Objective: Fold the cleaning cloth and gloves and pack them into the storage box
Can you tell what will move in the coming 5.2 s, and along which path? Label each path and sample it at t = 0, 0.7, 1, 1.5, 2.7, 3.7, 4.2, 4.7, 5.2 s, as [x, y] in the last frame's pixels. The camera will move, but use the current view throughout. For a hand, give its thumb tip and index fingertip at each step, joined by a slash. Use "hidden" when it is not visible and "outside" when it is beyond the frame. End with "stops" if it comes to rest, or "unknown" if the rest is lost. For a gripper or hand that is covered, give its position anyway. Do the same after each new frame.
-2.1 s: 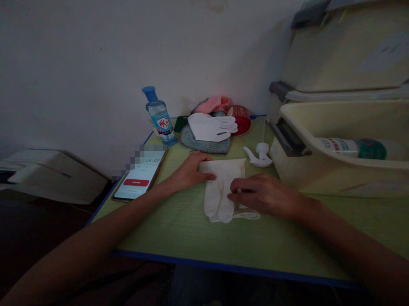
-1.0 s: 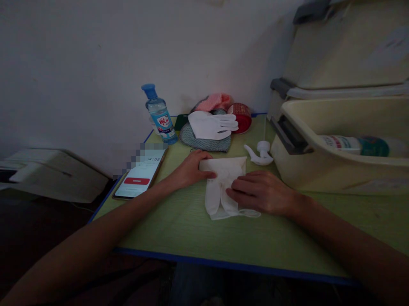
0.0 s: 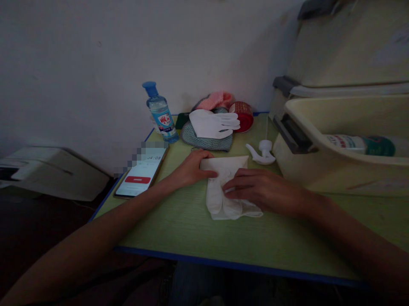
left hand: [216, 174]/[214, 162] [217, 173]/[212, 165] [216, 173]/[213, 162] [223, 182]/[225, 187] [231, 209]/[232, 200] [232, 208]/[239, 180] [235, 210]/[239, 177] [236, 213]/[239, 177] unknown
right hand: [240, 193]/[225, 197] [238, 217]/[242, 216] [236, 214]/[234, 215] [238, 211]/[241, 218] [246, 232]/[249, 239] [247, 239]/[247, 244] [247, 237]/[251, 247] [264, 234]/[241, 216] [253, 249]/[234, 222]

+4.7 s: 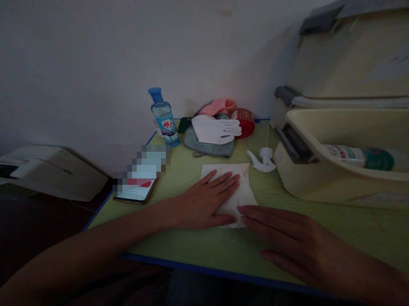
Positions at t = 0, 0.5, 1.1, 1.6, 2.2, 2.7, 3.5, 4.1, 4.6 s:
right hand: [264, 244]/[241, 224] [253, 259]/[234, 230] [221, 257]/[227, 221] [211, 281]/[219, 215] [214, 276]/[219, 213] [206, 281]/[218, 213] [210, 276]/[218, 213] [206, 281]/[222, 212] [207, 278]/[220, 214]

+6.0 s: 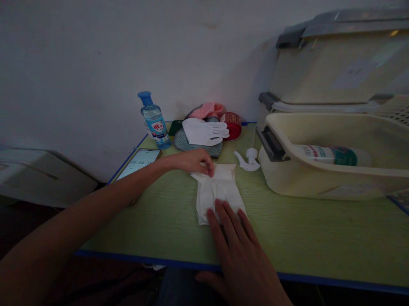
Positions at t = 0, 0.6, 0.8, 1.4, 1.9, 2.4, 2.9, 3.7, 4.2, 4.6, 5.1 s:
left hand: [209, 173]/[210, 178] [204, 176]/[207, 173] [204, 174]/[205, 178] [215, 188]/[209, 178] [213, 188]/[211, 181] [212, 189]/[211, 178] [213, 189]/[210, 176] [229, 162]/[223, 165] [229, 162]/[224, 161] [223, 156]/[215, 161] [212, 172]/[206, 167]
right hand: [191, 273]/[207, 211] [193, 271]/[207, 211] [193, 271]/[207, 211] [193, 272]/[207, 211] [193, 273]/[206, 211] [210, 217]/[211, 198] [197, 217]/[214, 188] [197, 216]/[212, 188] [197, 215]/[212, 188] [198, 214]/[212, 188] [199, 216]/[206, 191]

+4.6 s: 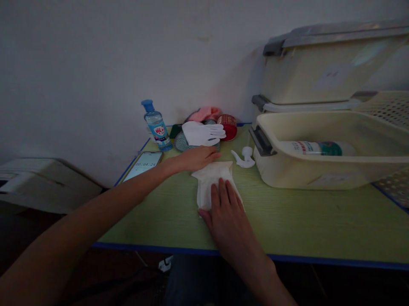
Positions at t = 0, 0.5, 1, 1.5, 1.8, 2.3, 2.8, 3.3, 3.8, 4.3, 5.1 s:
white latex gloves: [216, 187] [216, 186] [216, 186] [216, 186] [216, 185] [221, 185] [224, 188] [223, 188] [222, 192] stops
left hand: [220, 155]/[214, 160] [211, 169]/[205, 166] [211, 170]/[204, 166] [211, 169]/[203, 164] [212, 166]/[203, 163] [213, 179]/[209, 181] [215, 188]/[211, 194] [214, 186]/[211, 191] [213, 187]/[209, 192] [216, 195]/[210, 200] [216, 196]/[212, 202]
right hand: [199, 208]/[211, 184] [200, 209]/[205, 187] [200, 209]/[205, 188] [200, 209]/[205, 188] [200, 209]/[204, 188] [200, 210]/[203, 188] [200, 211]/[201, 197] [201, 210]/[201, 194] [217, 220]/[217, 201] [231, 229]/[225, 209] [231, 234]/[221, 219]

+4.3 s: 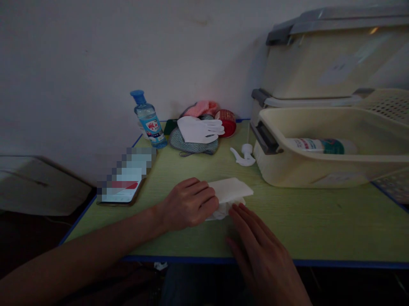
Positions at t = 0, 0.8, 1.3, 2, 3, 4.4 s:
left hand: [217, 198]/[210, 203] [217, 199]/[211, 204] [217, 199]/[211, 205] [219, 213]/[210, 217] [220, 216]/[212, 217] [216, 210]/[211, 211]
right hand: [234, 234]/[226, 212] [234, 240]/[221, 223] [231, 238]/[219, 220] [230, 238]/[218, 217] [248, 237]/[233, 224] [246, 230]/[242, 206]

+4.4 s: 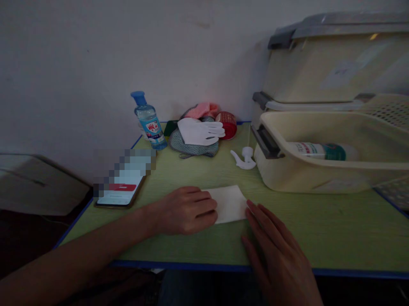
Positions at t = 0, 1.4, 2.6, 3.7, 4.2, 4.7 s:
white latex gloves: [224, 205] [226, 207] [219, 209] [219, 209] [220, 207] [220, 189]
left hand: [215, 215]/[210, 215] [219, 227]/[231, 196] [214, 231]/[225, 198] [208, 223]/[217, 188] [208, 222]/[211, 181] [196, 185]/[199, 187]
right hand: [246, 236]/[242, 211] [248, 235]/[244, 213] [207, 239]/[221, 192] [236, 211]/[224, 187] [235, 216]/[221, 183] [236, 186]/[231, 189]

